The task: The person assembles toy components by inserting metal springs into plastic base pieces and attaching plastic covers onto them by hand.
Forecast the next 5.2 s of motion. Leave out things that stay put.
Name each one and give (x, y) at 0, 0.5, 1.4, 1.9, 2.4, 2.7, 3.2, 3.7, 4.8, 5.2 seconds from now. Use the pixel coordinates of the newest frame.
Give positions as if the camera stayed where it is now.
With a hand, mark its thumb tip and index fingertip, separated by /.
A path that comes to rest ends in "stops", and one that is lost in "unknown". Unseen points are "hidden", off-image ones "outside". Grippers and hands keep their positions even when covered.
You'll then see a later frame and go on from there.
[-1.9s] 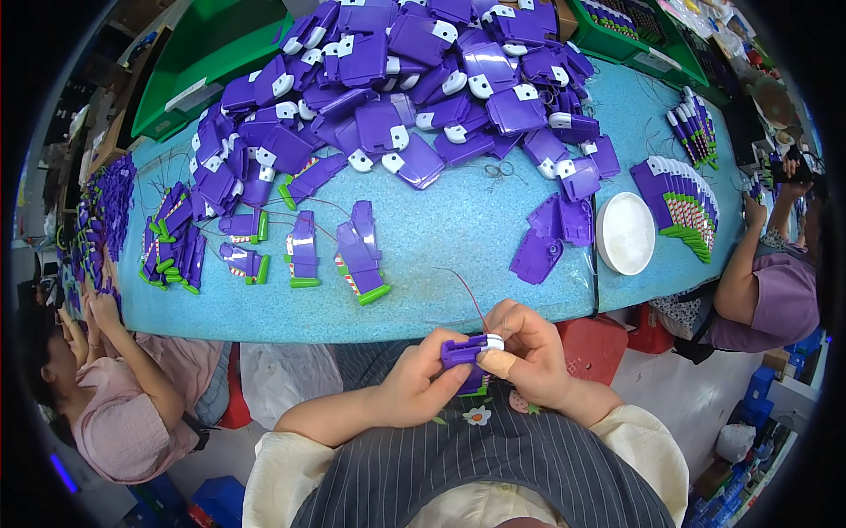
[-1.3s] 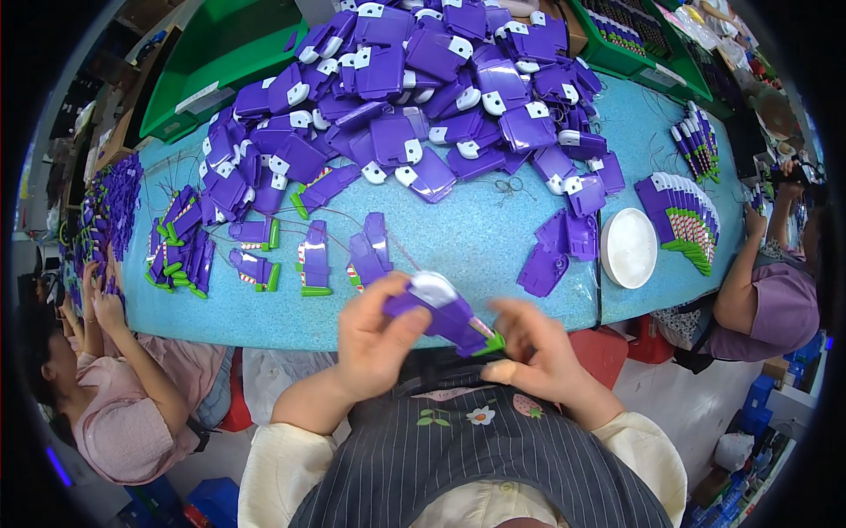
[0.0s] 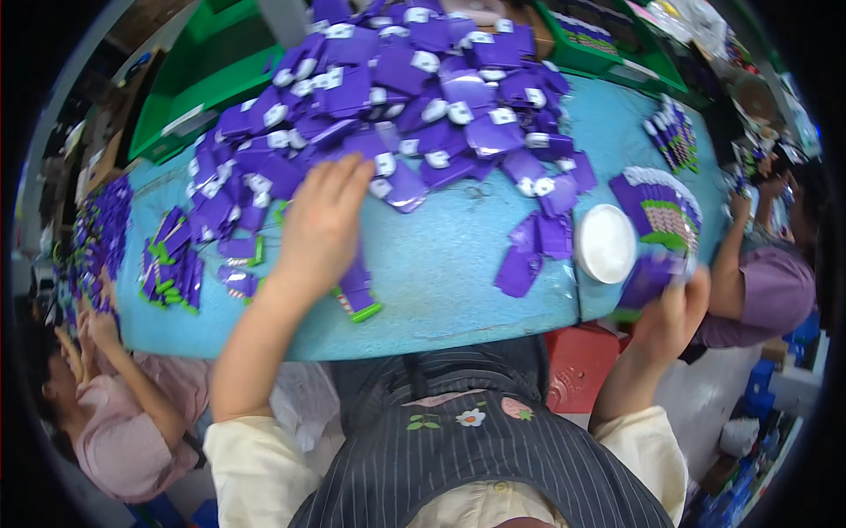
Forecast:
purple toy wing assembly with white cap and green tip: (652, 282) (628, 193) (617, 202) stops
purple cover with white corner: (366, 153) (398, 272) (425, 290) stops
purple base plate: hidden hidden (290, 274) (340, 289) (418, 342) (448, 349) (424, 334) (430, 333) stops
purple wing piece with green tip and wire: (297, 271) (297, 271) (361, 281) (409, 288) (410, 385) (422, 394) (425, 376) (424, 371) (435, 364) (434, 369)
left hand: (346, 203)/(368, 163) (379, 257)/(370, 204) (285, 276)/(296, 265) (339, 306)/(355, 276) (399, 339)/(421, 322) (438, 353)/(458, 340) (419, 349)/(430, 319) (428, 349)/(435, 320) stops
right hand: (673, 280)/(675, 259) (616, 203)/(643, 179) (404, 328)/(399, 251) (438, 310)/(439, 299) (477, 246)/(457, 231) (474, 290)/(458, 265) (458, 333)/(458, 314) (464, 329)/(465, 315) (467, 322)/(472, 321) (459, 312)/(472, 319)

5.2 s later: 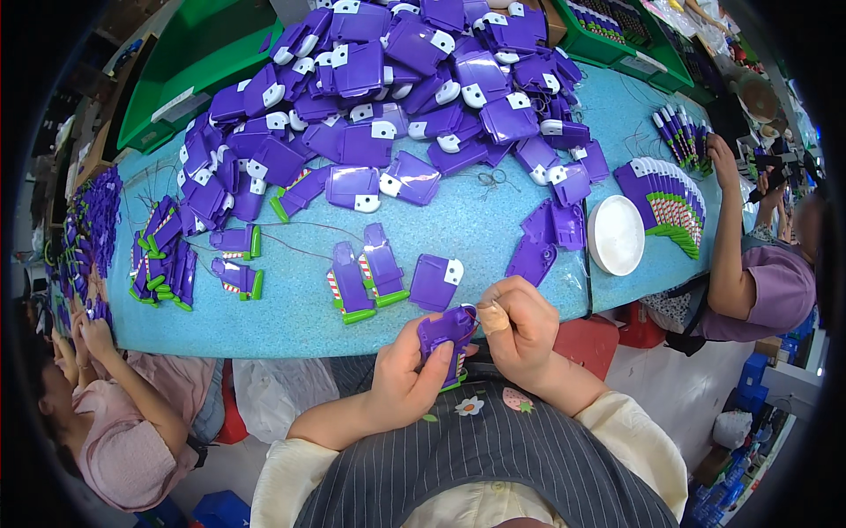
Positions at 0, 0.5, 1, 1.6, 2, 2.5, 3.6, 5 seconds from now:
purple base plate: (447, 331) (464, 340) (448, 343) (437, 323) (445, 327) (393, 304) (434, 217) (477, 318)
purple wing piece with green tip and wire: (453, 370) (455, 355) (446, 391) (449, 361) (443, 372) (417, 353) (444, 286) (472, 368)
small metal spring: hidden hidden hidden hidden hidden (484, 198) (483, 242) (502, 317)
left hand: (446, 348)/(451, 317) (459, 357)/(462, 326) (447, 363)/(458, 330) (444, 342)/(437, 312) (444, 344)/(455, 316) (401, 320)/(408, 285) (442, 241)/(451, 213) (471, 345)/(486, 311)
right hand: (476, 306)/(489, 313) (490, 306)/(498, 317) (520, 200)/(521, 189) (463, 331)/(454, 302) (479, 318)/(476, 320) (486, 210)/(500, 204) (505, 257)/(504, 230) (516, 322)/(514, 314)

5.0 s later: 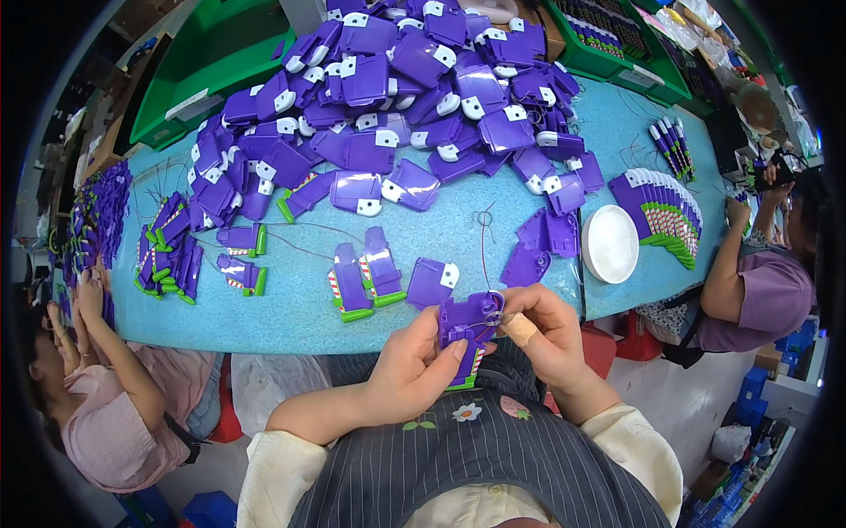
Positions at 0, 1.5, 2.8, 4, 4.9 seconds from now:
purple cover with white corner: (432, 282) (455, 364) (408, 301) (627, 188) (624, 190)
purple wing piece with green tip and wire: (464, 367) (455, 411) (456, 332) hidden hidden
purple cover with white corner: (357, 191) (357, 191) (357, 191) (363, 189) (431, 315)
left hand: (463, 344)/(479, 312) (458, 393)/(465, 349) (411, 319)/(415, 295) (352, 216)/(367, 179) (415, 341)/(424, 296)
right hand: (508, 324)/(505, 315) (466, 360)/(457, 331) (461, 356)/(463, 336) (634, 198)/(644, 187) (432, 346)/(440, 283)

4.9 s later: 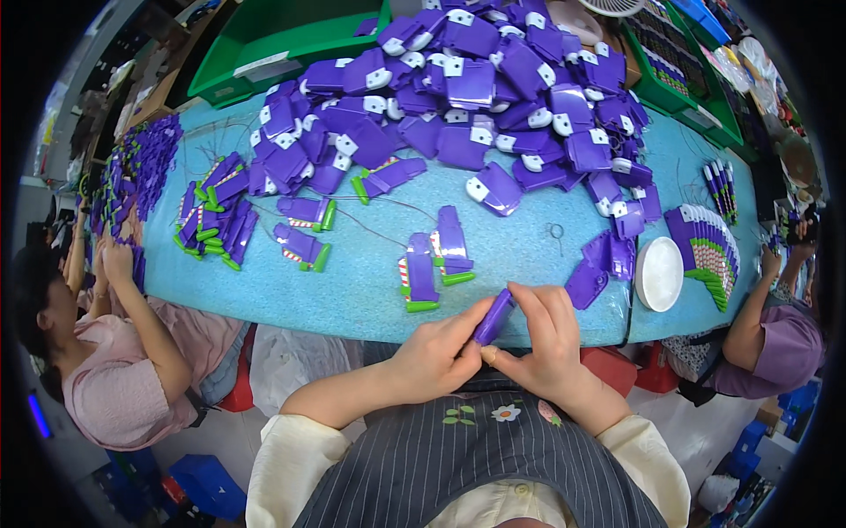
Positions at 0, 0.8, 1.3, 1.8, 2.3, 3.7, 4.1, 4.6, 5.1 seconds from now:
purple cover with white corner: (494, 317) (528, 272) stops
purple base plate: hidden (454, 263) (502, 354) (488, 325) (506, 356) (476, 316) (494, 328) (531, 323) (539, 348)
purple wing piece with green tip and wire: (301, 246) (497, 325) (495, 347) (493, 368) hidden (501, 362) (512, 376) (541, 369) (533, 387)
small metal spring: (556, 232) (556, 232) (556, 232) (556, 232) (556, 232) hidden (677, 271) (633, 311) (567, 337)
left hand: (475, 340)/(493, 297) (440, 275)/(464, 256) (497, 370)/(503, 347) (483, 345)/(498, 315) (495, 368)/(513, 341) (477, 334)/(489, 306) (490, 348)/(504, 320) (525, 348)/(541, 315) (525, 369)/(546, 342)
right hand: (490, 348)/(514, 287) (514, 365)/(507, 324) (562, 267)/(542, 255) (529, 321)/(531, 303) (522, 329)/(522, 321) (549, 223)/(567, 230) (683, 281)/(688, 280) (634, 324)/(640, 317) (574, 347)/(582, 329)

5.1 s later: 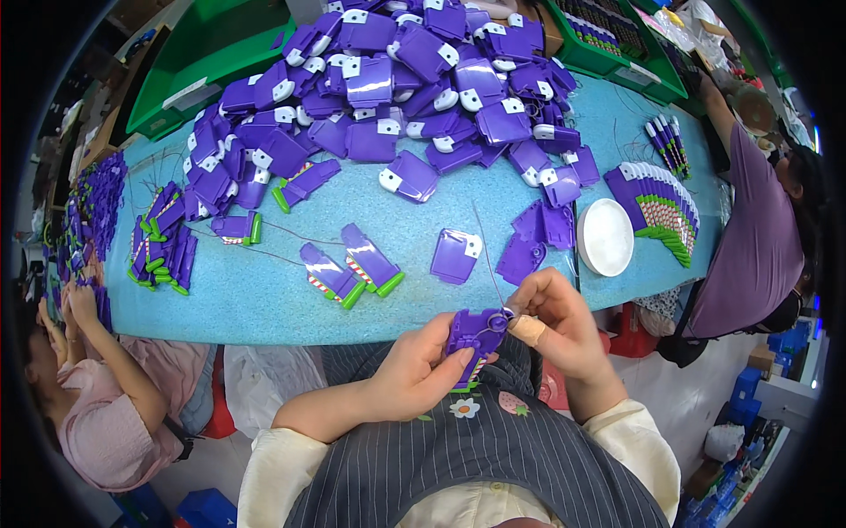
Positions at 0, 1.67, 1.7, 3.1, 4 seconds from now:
purple cover with white corner: (456, 256) (458, 350) (458, 353) (463, 340) (625, 186)
purple wing piece with green tip and wire: (467, 372) (449, 395) (450, 396) hidden hidden
purple cover with white corner: (410, 177) (410, 177) (410, 177) (410, 177) (425, 242)
left hand: (466, 355)/(485, 324) (451, 368)/(456, 345) (449, 370)/(455, 346) (461, 345)/(457, 324) (430, 284)/(411, 208)
right hand: (513, 326)/(520, 306) (471, 349)/(476, 326) (470, 351)/(474, 334) (462, 351)/(462, 328) (609, 204)/(633, 180)

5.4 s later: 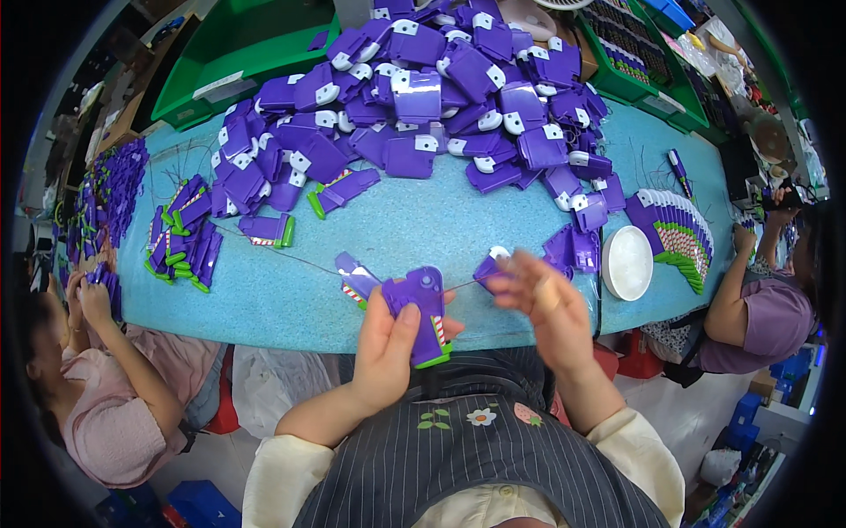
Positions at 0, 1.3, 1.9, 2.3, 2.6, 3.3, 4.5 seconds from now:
purple base plate: (414, 293) (457, 330) (465, 339) (467, 331) (452, 310) (466, 344) (511, 329)
purple wing piece with green tip and wire: (428, 338) (464, 373) (466, 389) (447, 357) (469, 357) (460, 383) (506, 376)
left hand: (412, 307)/(425, 285) (456, 347)/(464, 317) (464, 358)/(478, 326) (462, 343)/(460, 316) (459, 334)/(460, 300) (460, 360)/(473, 337) (503, 358)/(517, 323)
right hand: (523, 302)/(509, 262) (489, 321)/(498, 316) (537, 221)/(533, 218) (486, 331)/(475, 308) (478, 318)/(469, 301) (587, 143)/(582, 128) (573, 339)/(575, 327)

